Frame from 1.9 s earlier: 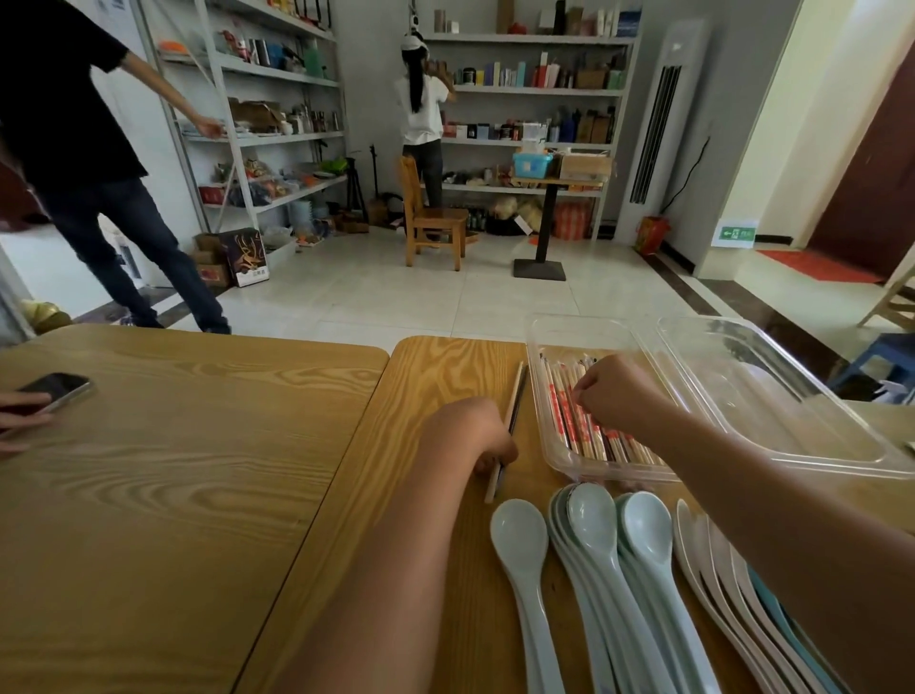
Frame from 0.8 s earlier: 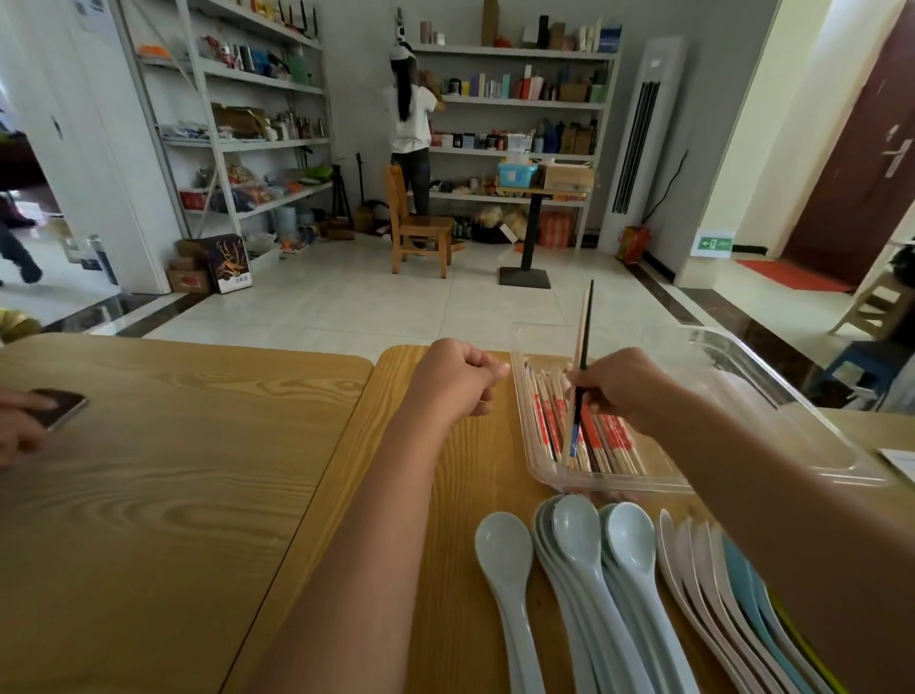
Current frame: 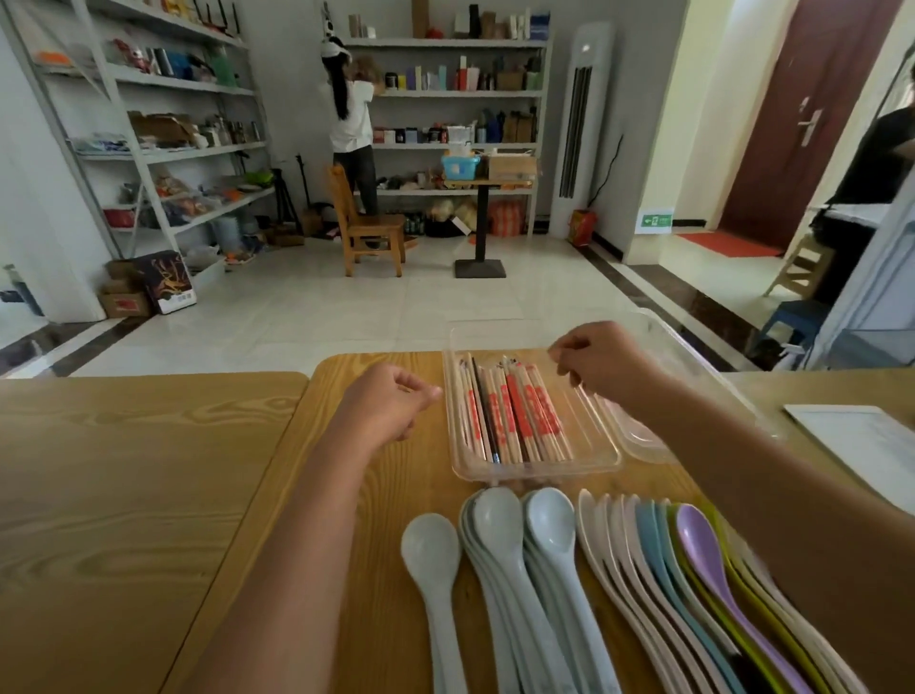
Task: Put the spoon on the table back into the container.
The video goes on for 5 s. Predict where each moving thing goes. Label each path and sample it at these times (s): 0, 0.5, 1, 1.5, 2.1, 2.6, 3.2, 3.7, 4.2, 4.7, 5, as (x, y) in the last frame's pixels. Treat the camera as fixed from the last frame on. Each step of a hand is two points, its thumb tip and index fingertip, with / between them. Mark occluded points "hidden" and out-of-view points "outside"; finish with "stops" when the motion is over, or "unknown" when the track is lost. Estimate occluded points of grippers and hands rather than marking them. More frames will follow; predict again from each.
white plastic spoon: (516, 580) (516, 580) (516, 580) (516, 580) (526, 586) (653, 362) (598, 377) stops
white plastic spoon: (569, 580) (569, 580) (569, 580) (569, 580) (569, 580) (569, 580) (569, 580) (569, 580) (569, 580) (580, 607) (591, 592)
left hand: (438, 386)/(428, 390) (452, 429)/(451, 442) (503, 542)/(504, 536) (511, 621)/(507, 601) (527, 589)/(513, 567) (604, 341)/(604, 368) (584, 347)/(571, 369) (529, 410)/(547, 426) (539, 599)/(545, 595) (554, 593)/(563, 592) (566, 579)/(582, 581)
right hand: (560, 356)/(556, 361) (605, 411)/(622, 448) (628, 556)/(633, 586) (548, 632)/(558, 654) (535, 628)/(564, 664) (652, 365)/(668, 376) (605, 391)/(617, 380) (613, 423)/(610, 434) (591, 628)/(631, 670) (586, 630)/(603, 662) (602, 619)/(639, 668)

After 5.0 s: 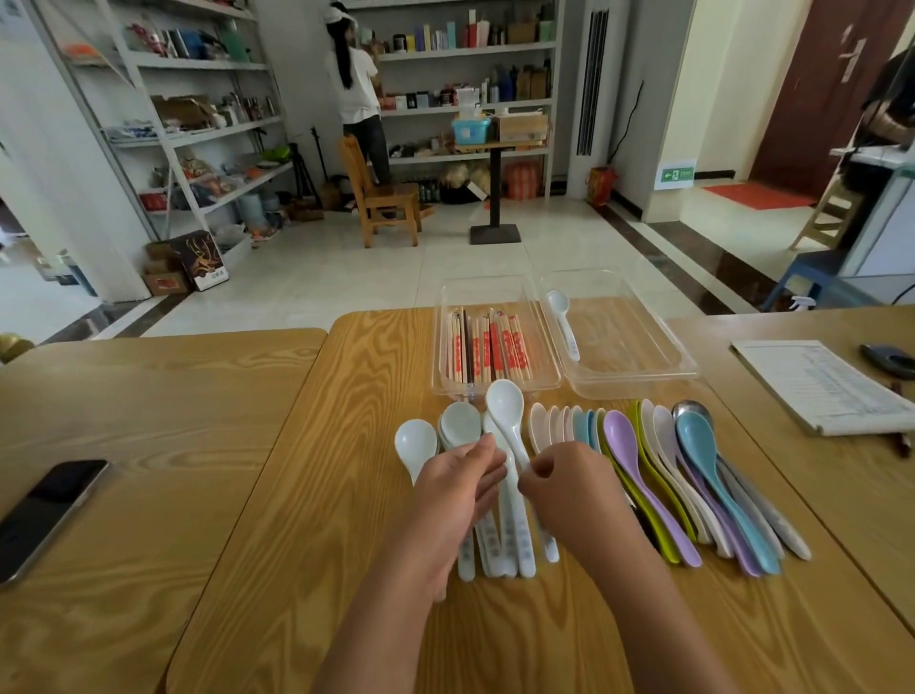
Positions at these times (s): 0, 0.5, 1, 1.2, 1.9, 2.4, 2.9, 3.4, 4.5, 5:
white plastic spoon: (522, 459) (608, 302) (592, 322) (593, 324) (590, 317) stops
white plastic spoon: hidden (503, 472) (503, 472) (503, 472) (503, 472) (512, 472) (522, 455) (627, 312) (610, 310) (610, 310)
left hand: (492, 439)/(507, 444) (558, 286)/(563, 298) (572, 287)/(565, 302) (572, 288)/(563, 304) (478, 434)/(491, 442) (487, 449)/(502, 457) (482, 434)/(494, 437) (588, 283)/(599, 299) (546, 292)/(558, 307) (472, 437)/(477, 442)
right hand: (529, 477)/(545, 499) (609, 308)/(616, 311) (600, 322)/(601, 322) (600, 323)/(601, 322) (525, 466)/(533, 487) (516, 488)/(521, 500) (521, 474)/(538, 503) (629, 307)/(635, 309) (617, 292)/(613, 295) (507, 482)/(514, 490)

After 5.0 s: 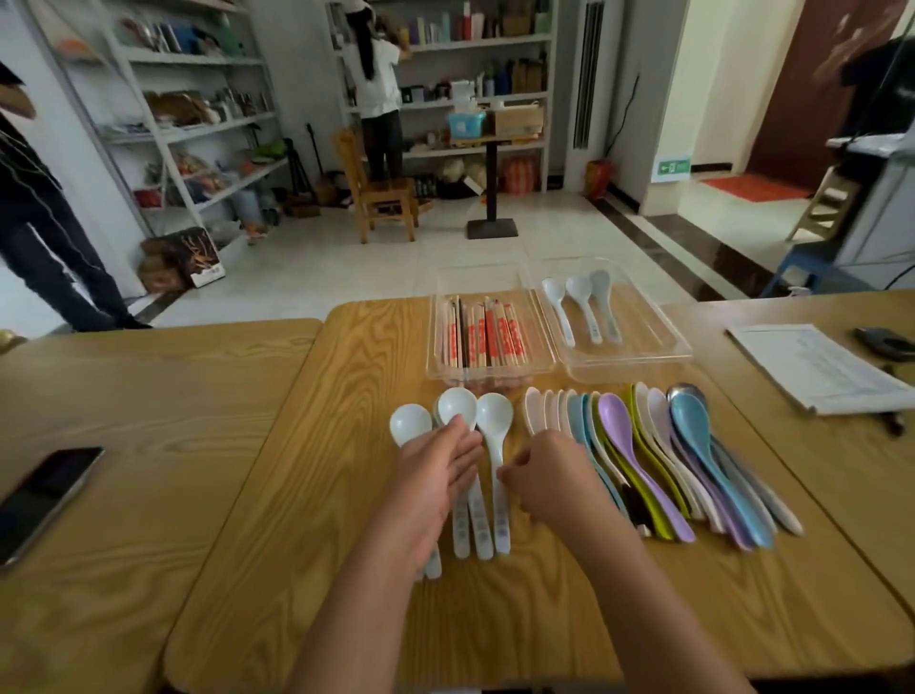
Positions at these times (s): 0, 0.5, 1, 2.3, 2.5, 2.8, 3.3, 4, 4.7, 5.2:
white plastic spoon: (472, 472) (469, 464) (474, 433) (563, 308) stops
white plastic spoon: (497, 465) (497, 465) (497, 465) (497, 465) (497, 465) (497, 465) (497, 465) (506, 460) (594, 316) (589, 305)
left hand: (464, 419)/(470, 425) (431, 423)/(444, 425) (417, 362)/(440, 364) (542, 261)/(547, 281) (537, 261)/(543, 281) (499, 296)/(519, 315) (428, 421)/(452, 431) (457, 412)/(460, 418) (532, 274)/(536, 295) (568, 267)/(577, 284)
right hand: (500, 465)/(508, 473) (466, 469)/(483, 478) (469, 440)/(485, 454) (569, 305)/(573, 308) (570, 301)/(577, 304) (554, 316)/(556, 327) (494, 461)/(504, 465) (511, 467)/(517, 476) (588, 322)/(600, 338) (583, 300)/(596, 300)

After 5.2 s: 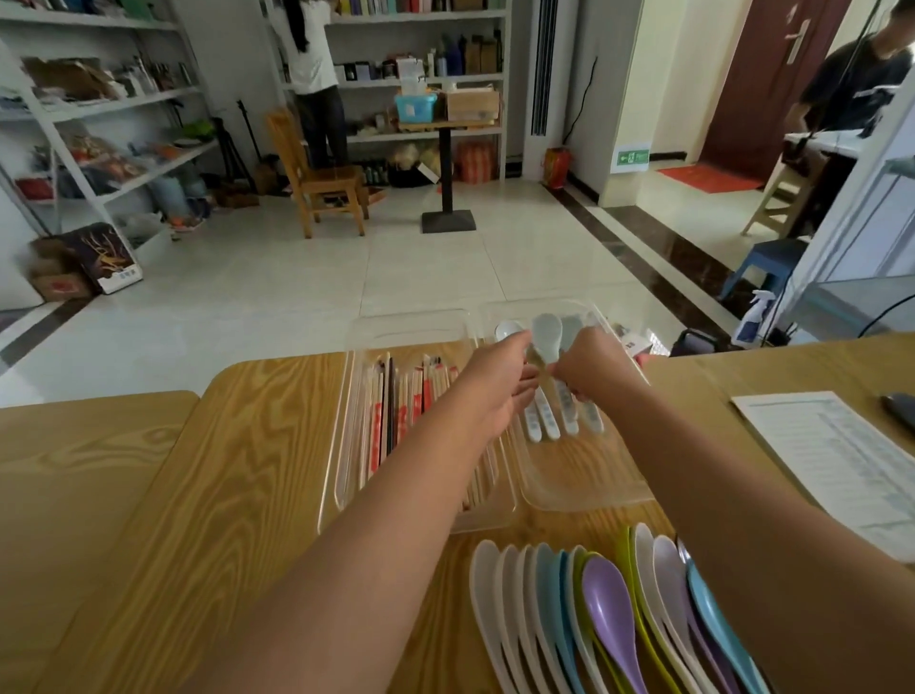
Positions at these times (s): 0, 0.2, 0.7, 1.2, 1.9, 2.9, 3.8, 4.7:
white plastic spoon: outside outside outside outside (396, 677) (581, 365) (577, 334) (577, 334)
white plastic spoon: hidden hidden hidden outside outside outside outside (411, 678)
left hand: (530, 341)/(544, 365) (529, 340)/(535, 364) (518, 335)/(529, 360) outside/(339, 668) outside (533, 336)/(544, 358) (419, 438)/(468, 449) outside/(308, 693)
right hand: (551, 367)/(568, 369) (553, 372)/(567, 374) (554, 362)/(567, 368) outside outside (585, 368)/(587, 374) (510, 454)/(505, 473) outside

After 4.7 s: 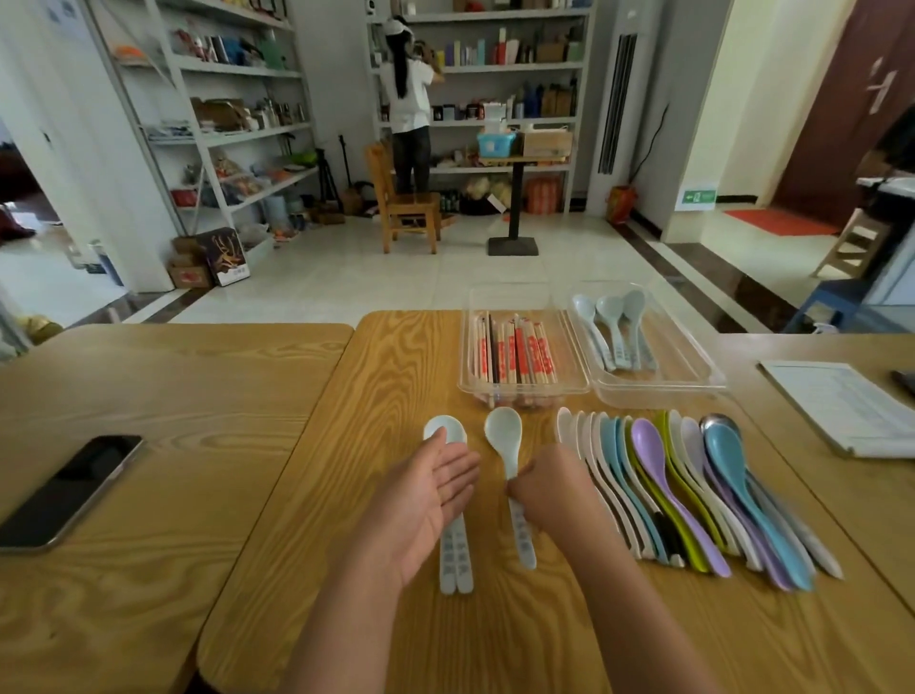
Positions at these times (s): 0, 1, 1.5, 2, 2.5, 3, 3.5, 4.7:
white plastic spoon: (513, 481) (598, 327) stops
white plastic spoon: (456, 518) (456, 518) (456, 518) (456, 518) (456, 518) (445, 497) (496, 434) (614, 345)
left hand: (443, 432)/(468, 445) (567, 277)/(571, 297) (558, 283)/(558, 303) (560, 276)/(578, 295) (428, 403)/(461, 411) (407, 459)/(432, 468) (446, 402)/(472, 410) (589, 287)/(592, 307)
right hand: (512, 481)/(520, 486) (593, 323)/(608, 330) (594, 326)/(595, 330) (614, 300)/(599, 290) (498, 455)/(490, 456) (452, 502)/(463, 517) (490, 446)/(498, 458) (611, 332)/(621, 331)

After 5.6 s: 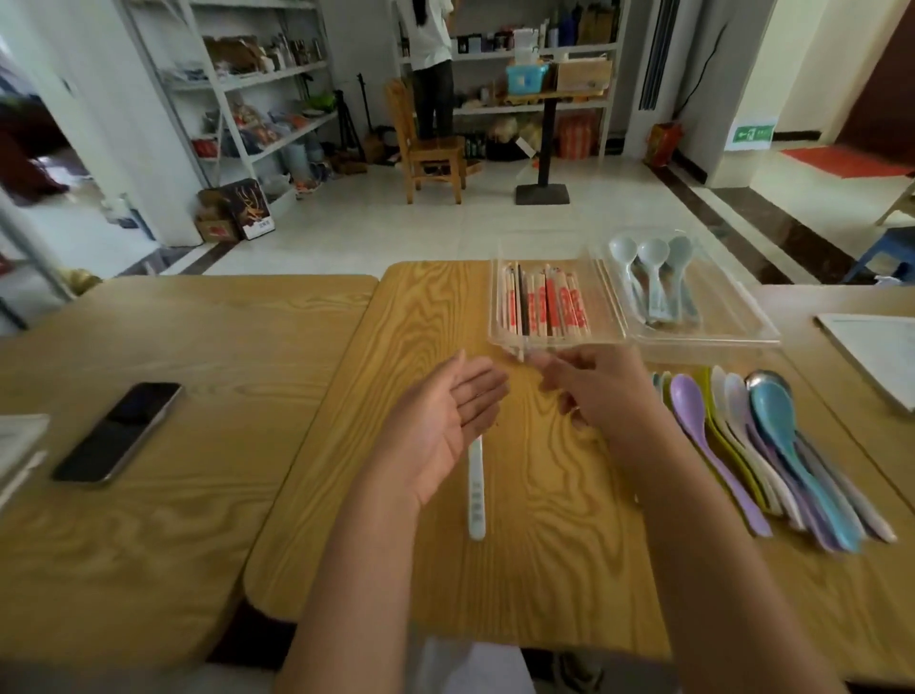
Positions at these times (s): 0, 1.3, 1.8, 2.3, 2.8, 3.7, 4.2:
white plastic spoon: (476, 458) (594, 333) (657, 260) (630, 273) stops
left hand: (460, 354)/(494, 365) (561, 294)/(582, 321) (613, 207)/(613, 240) (609, 221)/(606, 250) (608, 225)/(610, 254) (704, 388)/(723, 409) (708, 388)/(724, 409)
right hand: (536, 354)/(537, 369) (585, 341)/(592, 356) (652, 263)/(664, 277) (629, 276)/(642, 285) (640, 271)/(641, 277) (818, 435)/(813, 428) (813, 449)/(814, 456)

